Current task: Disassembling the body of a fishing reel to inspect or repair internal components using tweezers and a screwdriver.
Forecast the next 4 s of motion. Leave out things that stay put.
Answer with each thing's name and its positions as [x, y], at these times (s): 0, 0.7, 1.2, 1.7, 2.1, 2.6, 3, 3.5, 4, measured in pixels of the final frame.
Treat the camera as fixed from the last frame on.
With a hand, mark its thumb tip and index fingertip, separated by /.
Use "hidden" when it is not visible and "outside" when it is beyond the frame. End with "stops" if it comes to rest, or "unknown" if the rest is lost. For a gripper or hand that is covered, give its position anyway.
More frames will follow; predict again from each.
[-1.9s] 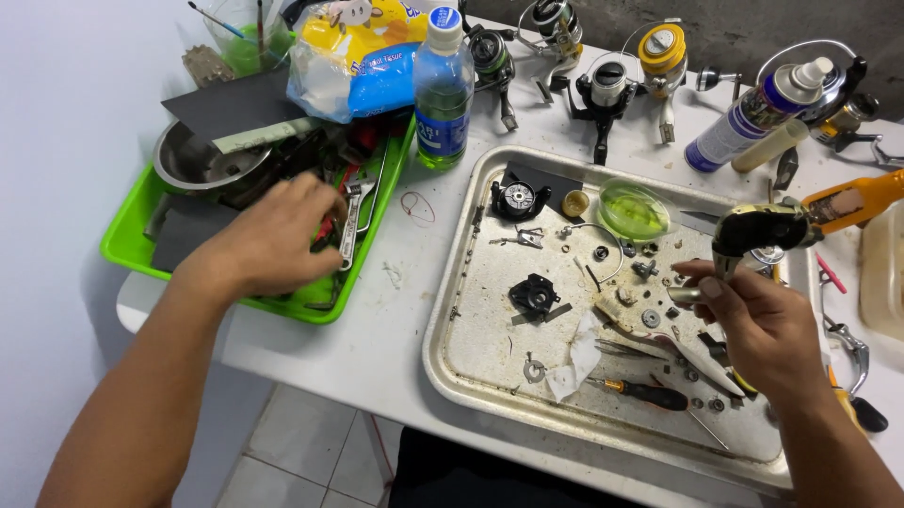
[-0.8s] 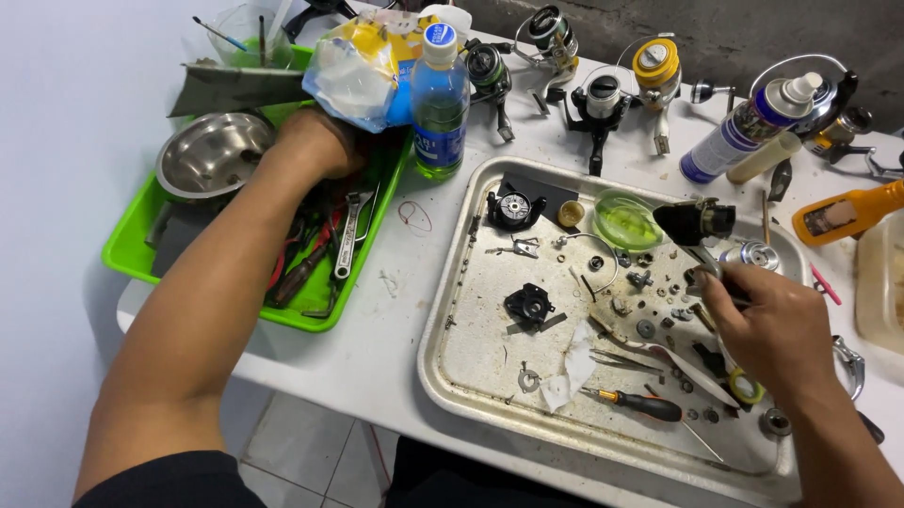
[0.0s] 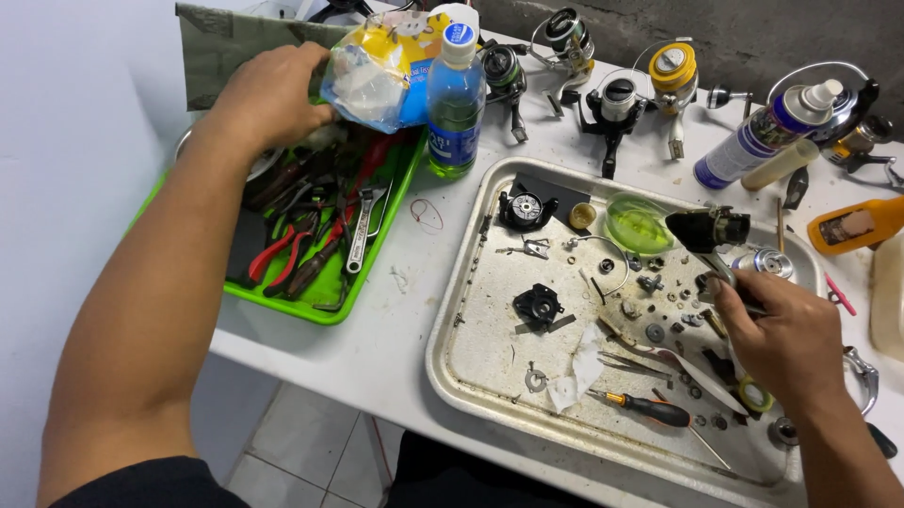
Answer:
fishing reel body: [705, 233] [697, 233] [704, 234] [707, 235] [715, 230] [793, 217] [820, 216] [634, 260] [546, 174]
green-backed sandpaper sheet: [233, 48] [258, 70] stops
red-handled pliers: [280, 250] [280, 250] [280, 250] [280, 250] [323, 252] [346, 253] [361, 253] stops
dark-handled pliers: hidden hidden [327, 185] [311, 167] [346, 196] hidden hidden hidden hidden
left hand: [332, 115]/[325, 60] [331, 225]/[308, 181] [306, 178]/[307, 172] [282, 160]/[283, 148] [337, 213]/[309, 226] [321, 225]/[303, 199] [360, 220]/[342, 183] [647, 308]/[664, 285] [553, 226]/[562, 208]
right hand: [715, 288]/[722, 290] [708, 289]/[716, 294] [711, 291]/[718, 288] [715, 291]/[723, 292] [720, 290]/[730, 277] [786, 276]/[793, 265] [812, 283]/[794, 273] [633, 319]/[604, 345] [655, 420]/[659, 398]

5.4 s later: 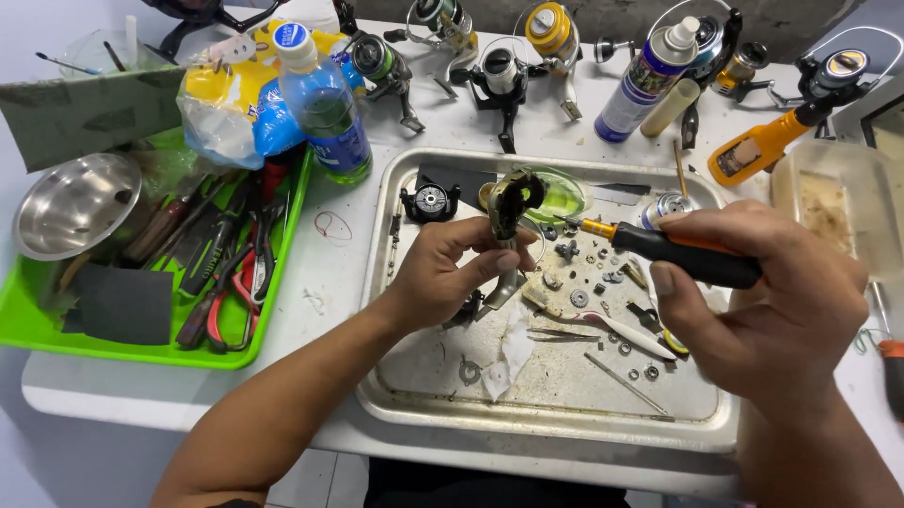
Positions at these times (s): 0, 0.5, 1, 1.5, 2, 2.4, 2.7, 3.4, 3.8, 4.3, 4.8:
black and orange screwdriver: [664, 250] [633, 252] [609, 262] [656, 240] [635, 241] [626, 233] [643, 221] [622, 266] [613, 268] [609, 265] [604, 248]
left hand: [516, 259]/[533, 241] [521, 277]/[534, 251] [524, 280]/[536, 252] [513, 265]/[524, 244] [512, 265]/[531, 242] [511, 267]/[531, 248] [500, 253]/[529, 233] [482, 252]/[518, 261] [493, 261]/[526, 270] [494, 260]/[527, 269] [498, 259]/[530, 262]
right hand: [659, 262]/[680, 223] [626, 263]/[641, 231] [601, 270]/[614, 239] [651, 249]/[663, 213] [632, 253]/[651, 221] [620, 246]/[643, 214] [641, 235]/[667, 199] [608, 282]/[636, 248] [594, 276]/[619, 249] [591, 273]/[615, 247] [592, 257]/[608, 229]

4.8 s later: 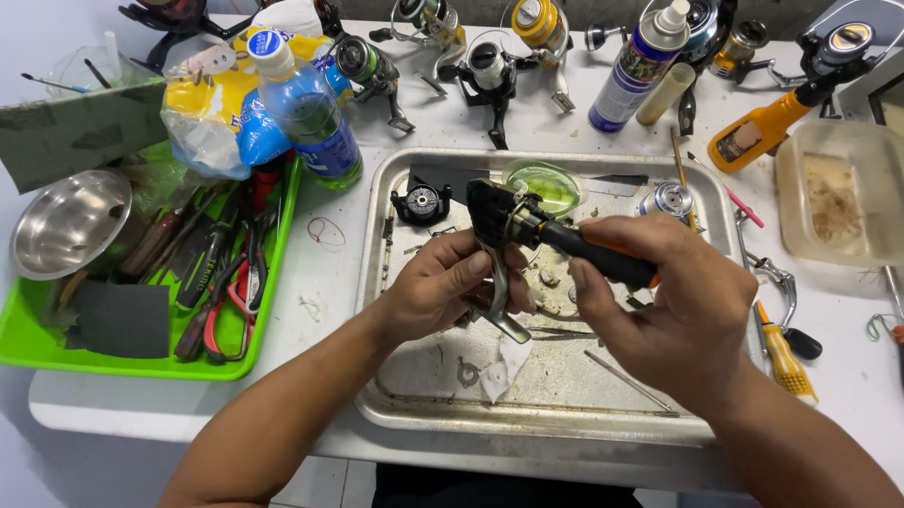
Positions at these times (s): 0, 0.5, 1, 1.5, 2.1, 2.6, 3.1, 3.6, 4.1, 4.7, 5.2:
fishing reel body: [497, 219] [486, 205] [488, 208] [496, 202] [504, 215] [506, 215] [505, 206] [449, 165] [503, 273] [553, 233] [503, 319]
black and orange screwdriver: [586, 251] [595, 190] [593, 191] [646, 167] [582, 234] [586, 225] [614, 197] [697, 174] [700, 278] [810, 257] [589, 337]
left hand: [487, 263]/[521, 263] [489, 254]/[516, 244] [494, 260]/[518, 243] [499, 258]/[511, 238] [513, 269]/[517, 244] [513, 270]/[518, 247] [500, 261]/[517, 228] [451, 210]/[469, 203] [517, 322]/[473, 314] [574, 283]/[563, 274] [484, 351]/[483, 340]
right hand: [578, 259]/[593, 229] [598, 191]/[589, 177] [601, 193]/[588, 179] [659, 171]/[663, 157] [585, 242]/[597, 221] [591, 232]/[595, 209] [622, 200]/[624, 178] [721, 186]/[721, 126] [706, 298]/[700, 259] [820, 268]/[819, 239] [596, 352]/[576, 314]

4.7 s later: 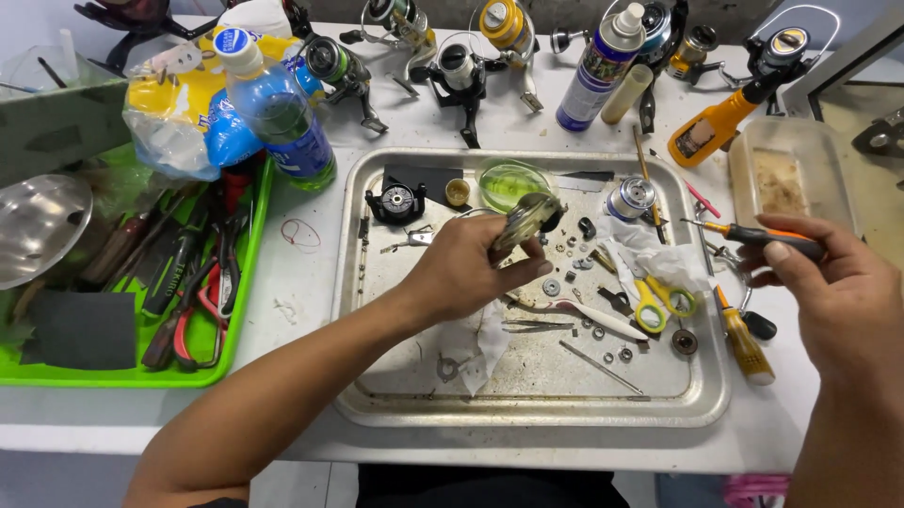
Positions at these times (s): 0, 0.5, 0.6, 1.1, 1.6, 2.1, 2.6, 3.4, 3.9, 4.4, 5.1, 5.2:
fishing reel body: [524, 223] [480, 311] [483, 345] [516, 344] [497, 337] [479, 249] [486, 218] [477, 215] [471, 211] [473, 220] stops
black and orange screwdriver: [760, 237] [563, 322] [548, 329] [558, 365] [565, 365] [556, 367] stops
left hand: [546, 270]/[536, 263] [463, 343]/[461, 333] [462, 374]/[462, 343] [476, 346]/[477, 343] [469, 356]/[476, 333] [467, 313]/[469, 293] [497, 267]/[499, 261] [509, 261]/[510, 250] [507, 256]/[506, 247] [507, 270]/[502, 262] [514, 271]/[515, 264] [512, 276]/[511, 267]
right hand: [770, 248]/[768, 221] [570, 337]/[550, 302] [557, 341]/[537, 311] [545, 382]/[543, 357] [577, 384]/[562, 357] [563, 289]/[560, 269] [530, 276]/[531, 273] [540, 277]/[524, 267] [525, 279]/[522, 269] [530, 260]/[534, 254] [521, 271]/[527, 269] [522, 268]/[525, 266]

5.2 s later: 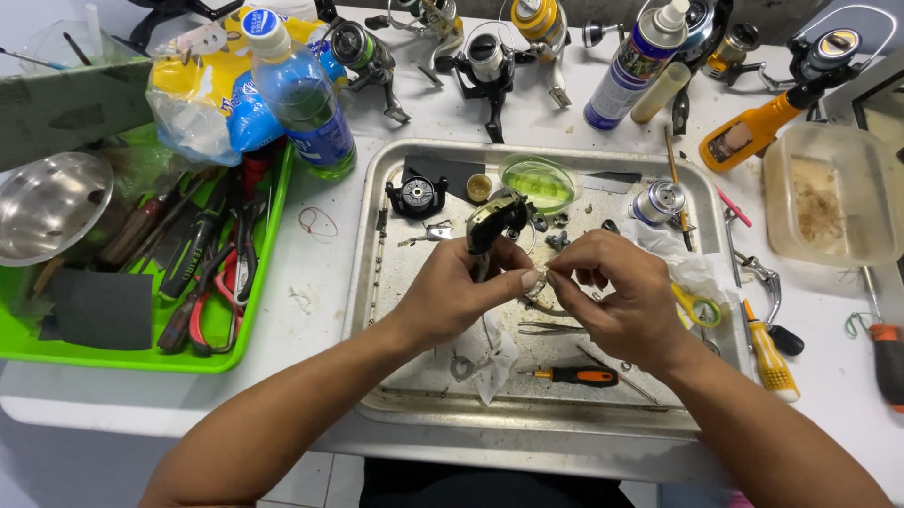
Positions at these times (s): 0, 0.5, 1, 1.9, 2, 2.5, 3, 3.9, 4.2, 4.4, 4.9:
fishing reel body: [496, 223] [512, 257] [500, 243] [525, 283] [517, 269] [505, 250] [498, 235] [506, 260] [509, 252] [508, 246] [501, 251]
small scrap of tissue: [540, 279] [540, 266] [540, 271] [559, 267] [552, 263] [543, 268] [540, 267] [544, 270] [541, 271] [541, 275] [546, 290]
left hand: [537, 280]/[536, 270] [533, 272]/[520, 274] [534, 277]/[528, 271] [536, 280]/[532, 269] [535, 279]/[520, 266] [537, 272]/[519, 272] [534, 271]/[529, 264] [535, 281]/[526, 267] [533, 277]/[525, 271] [528, 279]/[527, 275] [542, 305]/[537, 294]

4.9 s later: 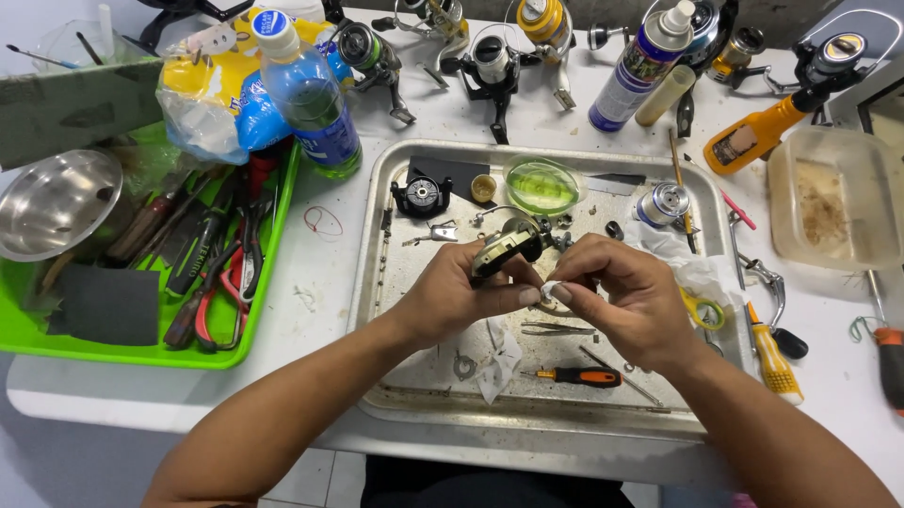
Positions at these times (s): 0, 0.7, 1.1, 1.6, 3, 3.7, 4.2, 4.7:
fishing reel body: [506, 251] [505, 252] [517, 263] [517, 261] [510, 234] [545, 263] stops
small scrap of tissue: [549, 291] [538, 288] [541, 301] [539, 284] [558, 272] [567, 255] [573, 266] [569, 255]
left hand: [546, 306]/[541, 294] [539, 297]/[534, 289] [545, 309]/[542, 302] [542, 299]/[535, 294] [507, 284]/[537, 267] [541, 310]/[567, 326] [545, 312]/[554, 330] [541, 301]/[570, 316]
right hand: [555, 286]/[552, 281] [559, 289]/[542, 287] [544, 302]/[545, 295] [548, 286]/[545, 276] [567, 278]/[564, 266] [571, 253]/[567, 254] stops

